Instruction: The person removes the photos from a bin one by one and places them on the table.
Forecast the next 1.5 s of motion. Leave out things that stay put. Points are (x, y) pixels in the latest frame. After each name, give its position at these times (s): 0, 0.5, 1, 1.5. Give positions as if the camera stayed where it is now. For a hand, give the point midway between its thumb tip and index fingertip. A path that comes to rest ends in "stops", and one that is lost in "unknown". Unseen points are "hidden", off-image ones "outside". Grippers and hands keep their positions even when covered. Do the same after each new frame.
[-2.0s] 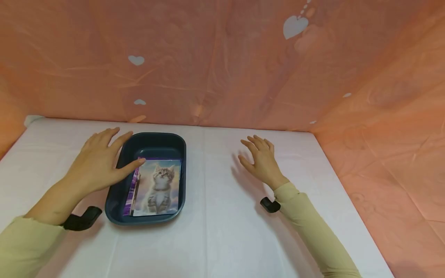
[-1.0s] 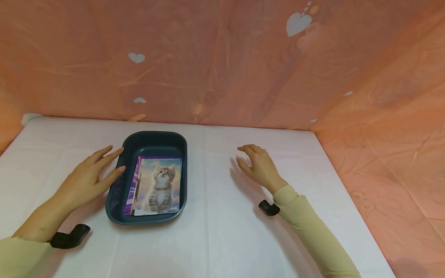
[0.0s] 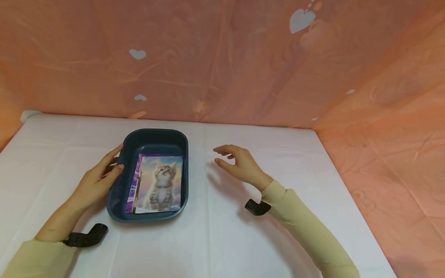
right hand: (211, 156) (190, 151) (172, 150) (161, 155)

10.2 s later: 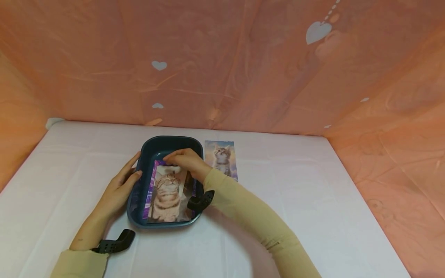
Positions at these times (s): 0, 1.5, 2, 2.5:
orange tabby cat photo: (172, 194) (174, 197) (171, 194) (166, 186)
right hand: (162, 160) (158, 167) (161, 171) (165, 161)

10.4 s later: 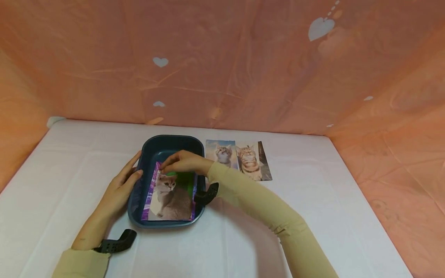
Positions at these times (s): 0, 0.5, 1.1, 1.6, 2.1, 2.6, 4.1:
cat photo with green background: (172, 195) (172, 198) (171, 199) (171, 199) (170, 199) (170, 200) (175, 184)
right hand: (157, 171) (157, 174) (156, 175) (154, 174) (162, 174) (162, 175) (164, 158)

